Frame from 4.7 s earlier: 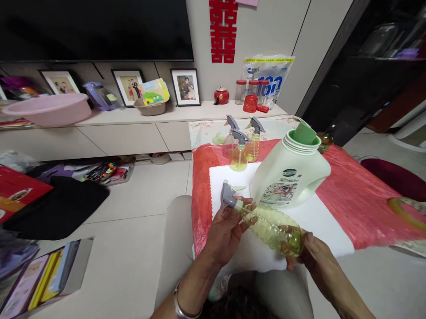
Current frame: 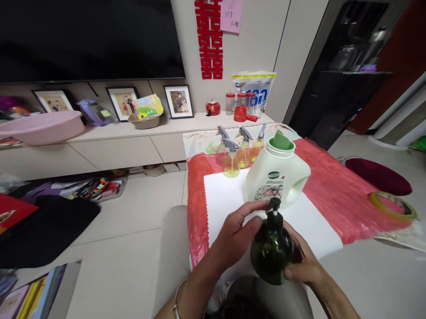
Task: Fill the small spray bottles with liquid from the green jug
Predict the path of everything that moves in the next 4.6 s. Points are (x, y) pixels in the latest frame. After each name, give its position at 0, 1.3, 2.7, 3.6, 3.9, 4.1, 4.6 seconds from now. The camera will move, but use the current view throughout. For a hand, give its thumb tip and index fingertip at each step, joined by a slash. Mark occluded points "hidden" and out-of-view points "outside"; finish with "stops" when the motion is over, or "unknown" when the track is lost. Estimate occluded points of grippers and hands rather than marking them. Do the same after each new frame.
dark green round bottle: (272, 251) (305, 245) (311, 131) (311, 131) (311, 128) (311, 124) (319, 105)
dark green pump head with tube: (274, 209) (218, 183) (232, 197) stops
left hand: (258, 217)/(266, 206) (221, 184)/(217, 179) (234, 195)/(232, 194) stops
right hand: (288, 270)/(270, 212) (316, 269)/(303, 216) (321, 140)/(299, 112) (326, 132)/(293, 116) (323, 126)/(290, 117) (326, 124)/(288, 120) (331, 116)/(284, 119)

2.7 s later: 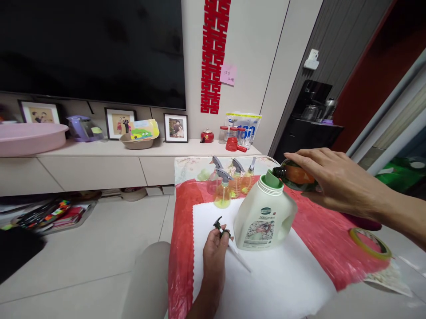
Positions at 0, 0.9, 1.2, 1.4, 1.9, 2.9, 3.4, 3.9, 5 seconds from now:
dark green round bottle: (297, 175) (297, 174) (297, 172) (297, 169) (302, 156) (313, 185) (286, 277) (267, 276) (265, 298)
dark green pump head with tube: (226, 233) (226, 233) (226, 233) (226, 233) (225, 233) (219, 234) (211, 229) (224, 240) (240, 252)
left hand: (227, 230)/(225, 228) (228, 231)/(226, 228) (228, 231)/(225, 229) (227, 231)/(225, 228) (228, 232)/(225, 228) (222, 228)/(220, 228) (213, 228)/(212, 226) (230, 242)/(222, 236) (245, 262)/(243, 240)
right hand: (305, 182)/(286, 157) (308, 175)/(282, 160) (306, 171)/(280, 160) (307, 170)/(278, 162) (311, 165)/(275, 162) (309, 198)/(306, 158) (287, 298)/(278, 252) (271, 296)/(262, 250) (278, 305)/(259, 251)

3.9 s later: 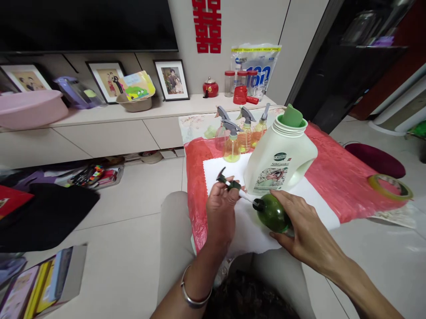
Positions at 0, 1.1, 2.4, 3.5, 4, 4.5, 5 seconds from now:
dark green round bottle: (275, 213) (272, 228) (233, 163) stops
dark green pump head with tube: (232, 185) (248, 194) (230, 148) (237, 147) stops
pale green detergent jug: (280, 157) (280, 157) (278, 164) (296, 178) (341, 176) (337, 167) (301, 147)
left hand: (238, 186)/(230, 182) (254, 202)/(252, 184) (236, 172)/(225, 146) (238, 171)/(233, 151) stops
right hand: (277, 226)/(272, 193) (284, 233)/(268, 194) (298, 163)/(293, 157) (306, 181)/(306, 180) (353, 172)/(344, 166) (356, 161)/(343, 151) (322, 149)/(322, 146)

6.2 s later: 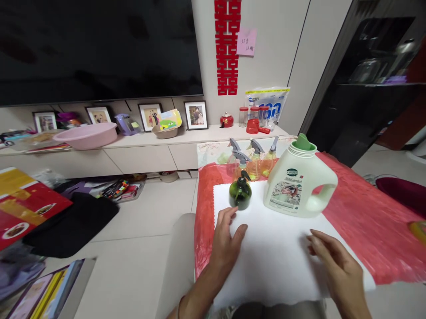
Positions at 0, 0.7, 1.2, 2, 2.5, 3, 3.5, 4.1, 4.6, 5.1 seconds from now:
left hand: (241, 224)/(238, 210) (239, 219)/(242, 246) (240, 220)/(242, 247) (240, 220)/(241, 248) (240, 220)/(241, 248) (239, 220)/(241, 249) (241, 221)/(244, 249) (245, 222)/(249, 250) (243, 206)/(227, 183) (257, 210)/(240, 185)
right hand: (313, 239)/(313, 234) (277, 229)/(278, 252) (278, 230)/(278, 253) (277, 229)/(277, 252) (277, 230)/(277, 253) (276, 230)/(277, 252) (275, 228)/(276, 251) (281, 225)/(280, 237) (294, 211)/(293, 215) (278, 212)/(274, 206)

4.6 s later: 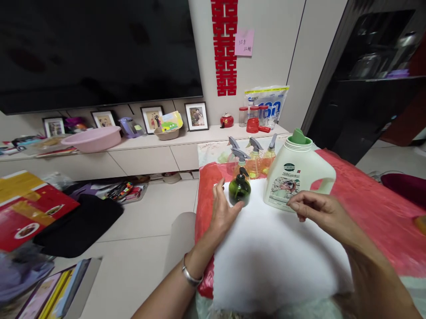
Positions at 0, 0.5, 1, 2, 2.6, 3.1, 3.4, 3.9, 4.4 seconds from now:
dark green round bottle: (240, 191) (246, 194) (260, 213) (259, 214) (259, 213) (259, 215) (255, 210) (238, 198) (242, 200)
dark green pump head with tube: (243, 173) (249, 179) (271, 199) (267, 196) (264, 193) (276, 193) (325, 191) (266, 214) (261, 240)
left hand: (242, 203)/(226, 181) (256, 206)/(239, 183) (268, 225)/(255, 196) (265, 228)/(252, 196) (268, 227)/(252, 195) (268, 231)/(253, 196) (263, 223)/(246, 193) (247, 206)/(226, 187) (251, 209)/(232, 187)
right hand: (290, 205)/(290, 209) (276, 207)/(272, 202) (259, 206)/(261, 194) (261, 204)/(272, 179) (259, 206)/(272, 177) (277, 201)/(287, 174) (318, 194)/(341, 168) (271, 222)/(264, 209) unknown

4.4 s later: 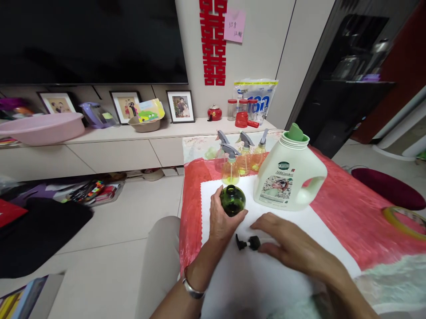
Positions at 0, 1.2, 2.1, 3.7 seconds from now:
dark green round bottle: (232, 200) (241, 201) stops
pale green detergent jug: (289, 174) (291, 175) (334, 196) (323, 202)
left hand: (242, 210)/(222, 186) (250, 214)/(232, 186) stops

